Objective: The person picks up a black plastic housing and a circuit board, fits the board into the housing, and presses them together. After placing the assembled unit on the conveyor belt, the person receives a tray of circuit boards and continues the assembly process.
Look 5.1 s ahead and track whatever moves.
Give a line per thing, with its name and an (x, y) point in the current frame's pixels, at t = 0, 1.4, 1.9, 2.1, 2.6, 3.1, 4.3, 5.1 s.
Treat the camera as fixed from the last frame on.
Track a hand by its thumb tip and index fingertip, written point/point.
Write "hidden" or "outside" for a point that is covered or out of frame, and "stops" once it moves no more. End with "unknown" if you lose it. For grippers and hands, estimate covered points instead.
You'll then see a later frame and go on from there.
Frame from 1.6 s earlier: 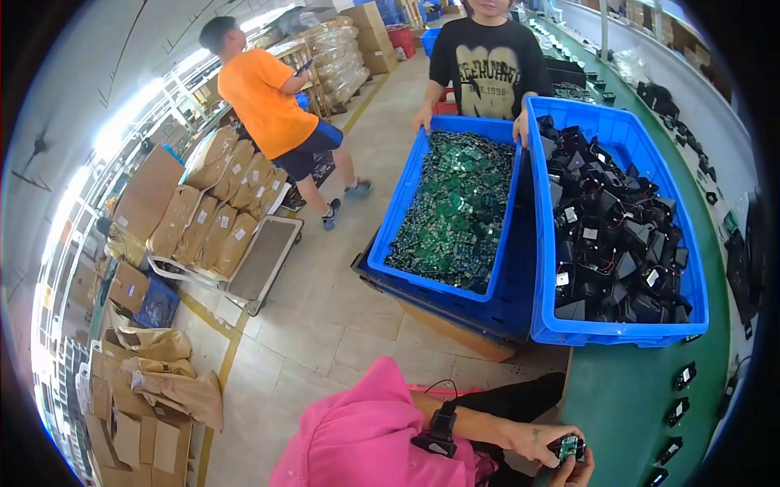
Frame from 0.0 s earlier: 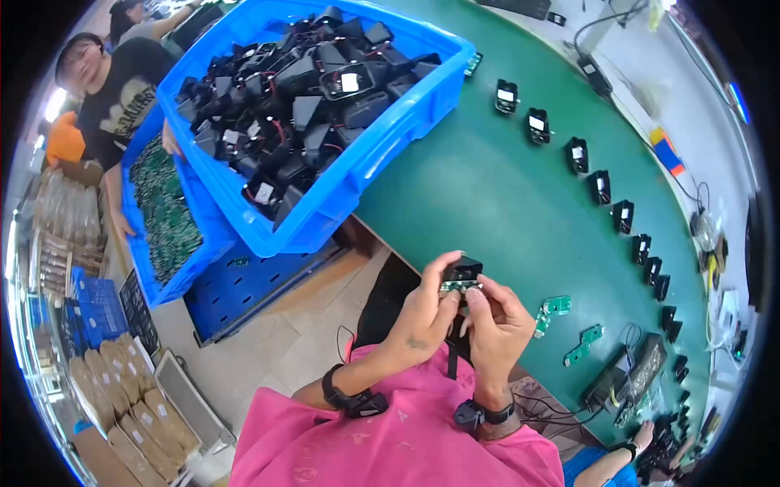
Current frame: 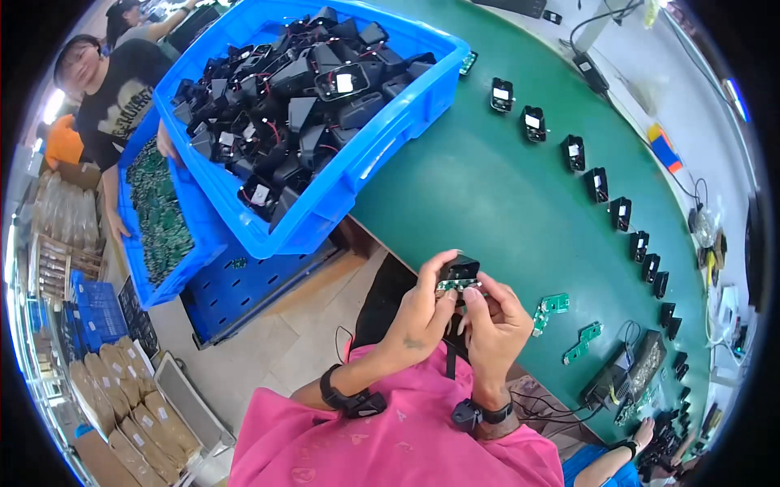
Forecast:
black plastic housing: (459, 270) (470, 284) (466, 270) (457, 285) (458, 291) (455, 279) (458, 284) (449, 282)
green circuit board: (458, 284) (468, 300) (464, 280) (460, 288) (477, 294) (455, 287) (449, 298) (448, 288)
left hand: (449, 292)/(448, 252) (453, 310)/(465, 268) (455, 297)/(462, 250) (454, 310)/(457, 259) (461, 306)/(469, 269) (447, 288)/(453, 254) (450, 294)/(454, 261) (432, 296)/(444, 257)
right hand: (470, 294)/(477, 277) (470, 314)/(472, 311) (481, 281)/(478, 289) (473, 286)/(475, 297) (500, 273)/(493, 291) (468, 292)/(469, 303) (455, 306)/(459, 323) (460, 295)/(462, 308)

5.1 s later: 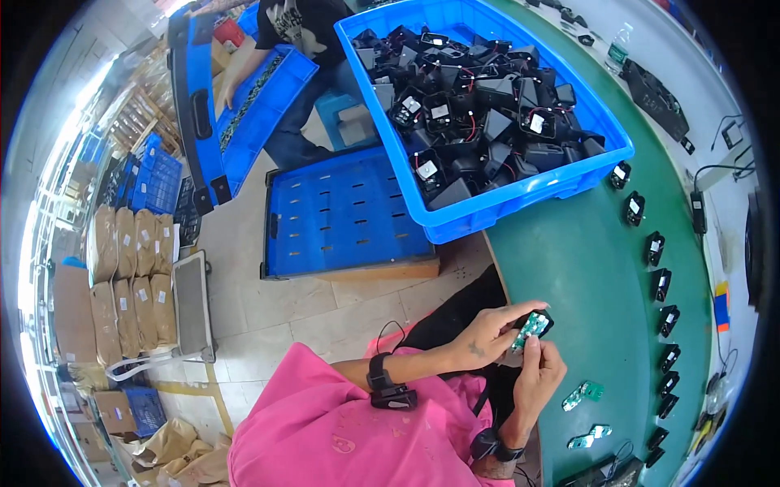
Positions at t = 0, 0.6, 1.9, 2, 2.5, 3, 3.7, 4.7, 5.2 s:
black plastic housing: (535, 325) (532, 323) (539, 326) (546, 326) (586, 308) (643, 145) (628, 154) (626, 146) (626, 146)
green circuit board: (530, 330) (530, 322) (539, 325) (546, 324) (587, 308) (643, 145) (628, 154) (626, 145) (626, 145)
black plastic housing: (620, 175) (620, 175) (620, 175) (620, 175) (620, 175) (620, 175) (620, 175) (627, 178) (638, 169)
black plastic housing: (635, 208) (635, 208) (635, 208) (635, 208) (635, 208) (635, 208) (635, 208) (635, 190) (647, 189)
left hand: (514, 330)/(542, 302) (508, 333)/(527, 304) (518, 328)/(530, 309) (524, 324)/(536, 306) (560, 309)/(571, 290) (553, 305)/(558, 294) (555, 303)/(559, 293) (560, 299)/(562, 291) (560, 299)/(563, 291)
right hand: (537, 340)/(530, 352) (523, 335)/(520, 350) (536, 330)/(547, 313) (535, 331)/(553, 311) (562, 329)/(595, 294) (628, 161)/(644, 156) (616, 173)/(627, 165) (618, 184)/(618, 187) (638, 188)/(641, 195)

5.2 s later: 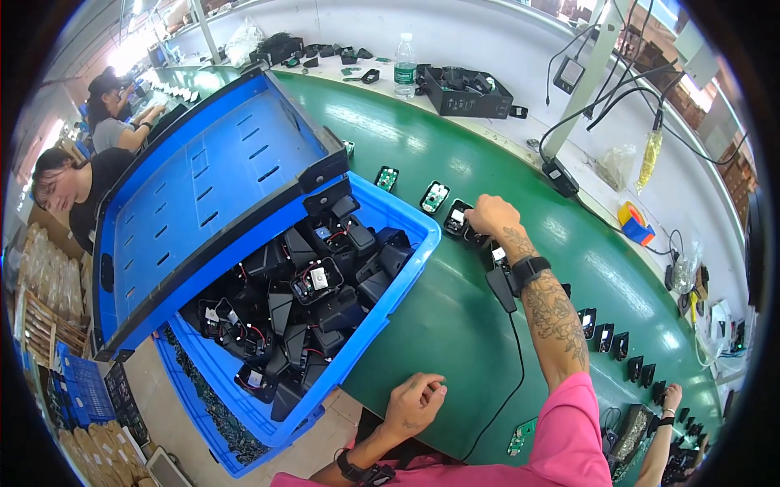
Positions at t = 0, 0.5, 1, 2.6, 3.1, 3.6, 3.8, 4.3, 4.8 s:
blue tray of circuit boards: (225, 414) (225, 414) (225, 414) (225, 414) (212, 437) (205, 432) (198, 428) (207, 403) (215, 407)
black plastic housing: (477, 234) hidden hidden hidden hidden hidden hidden hidden (455, 225)
left hand: (442, 389)/(441, 379) (442, 388)/(440, 378) (459, 384)/(452, 375) (350, 454)/(361, 448) (297, 446)/(297, 423) (256, 455)/(268, 452) (256, 452)/(261, 444) (265, 444)/(273, 437) (271, 453)/(279, 444)
right hand: (473, 215)/(481, 214) (431, 212)/(445, 183) (444, 186)/(443, 176) (488, 183)/(487, 161) (584, 248)/(589, 224) (444, 404)/(439, 373) (435, 405)/(418, 378) (425, 425)/(408, 399) (407, 430)/(394, 406)

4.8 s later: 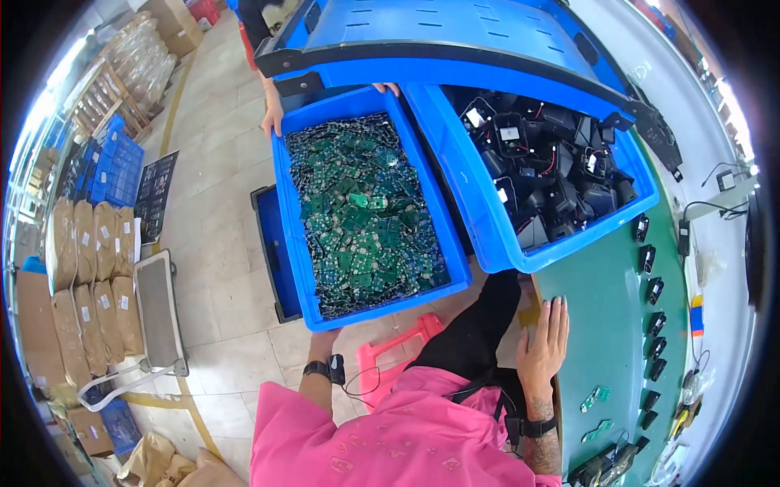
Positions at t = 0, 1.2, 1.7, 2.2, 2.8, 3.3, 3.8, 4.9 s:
black plastic housing: (646, 258) (646, 258) (632, 215) (621, 297) (587, 366) (562, 365) (561, 354) hidden
green circuit board: hidden hidden hidden hidden (593, 385) (593, 385) (607, 386) (555, 373)
blue tray of circuit boards: (363, 211) (400, 279) stops
left hand: (319, 301)/(331, 296) (374, 355)/(366, 364) (556, 332)/(546, 330) (597, 283)/(588, 269) (547, 365)/(549, 346) (547, 371)/(552, 353) (550, 365)/(556, 346) (405, 290)/(408, 270)
right hand: (533, 333)/(551, 301) (586, 325)/(604, 295) (619, 230)/(634, 209) (592, 319)/(611, 281) (562, 390)/(565, 390) (592, 401)/(602, 385) (609, 394)/(604, 388) (561, 378)/(554, 378)

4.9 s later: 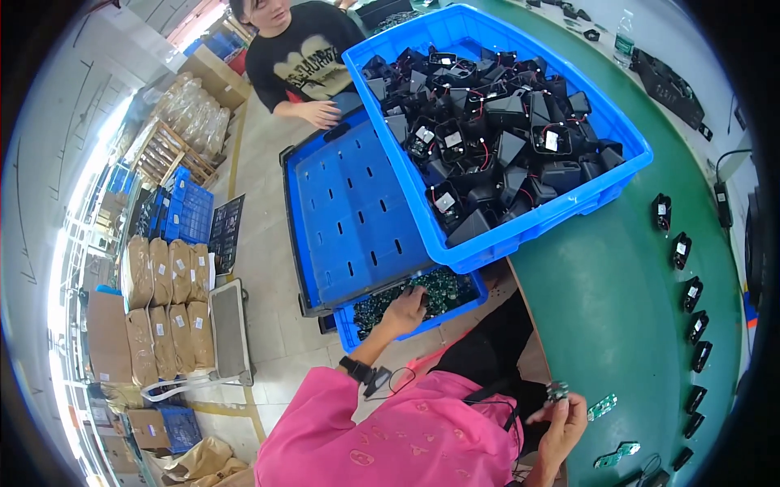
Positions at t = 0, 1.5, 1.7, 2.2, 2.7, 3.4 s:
black plastic housing: hidden (575, 367) (575, 367) (579, 371) (590, 374) (585, 380)
green circuit board: (557, 393) (549, 378) (554, 376) (555, 380) (558, 387) (551, 395)
left hand: (421, 307)/(424, 288) (554, 376)/(568, 352) (544, 386)/(570, 353) (552, 388)/(572, 357) (550, 391)/(582, 356) (543, 402)/(576, 368)
right hand: (563, 398)/(557, 399) (565, 380)/(566, 377) (575, 382)/(578, 381) (560, 390)/(557, 387) (559, 402)/(561, 402) (555, 410)/(557, 410)

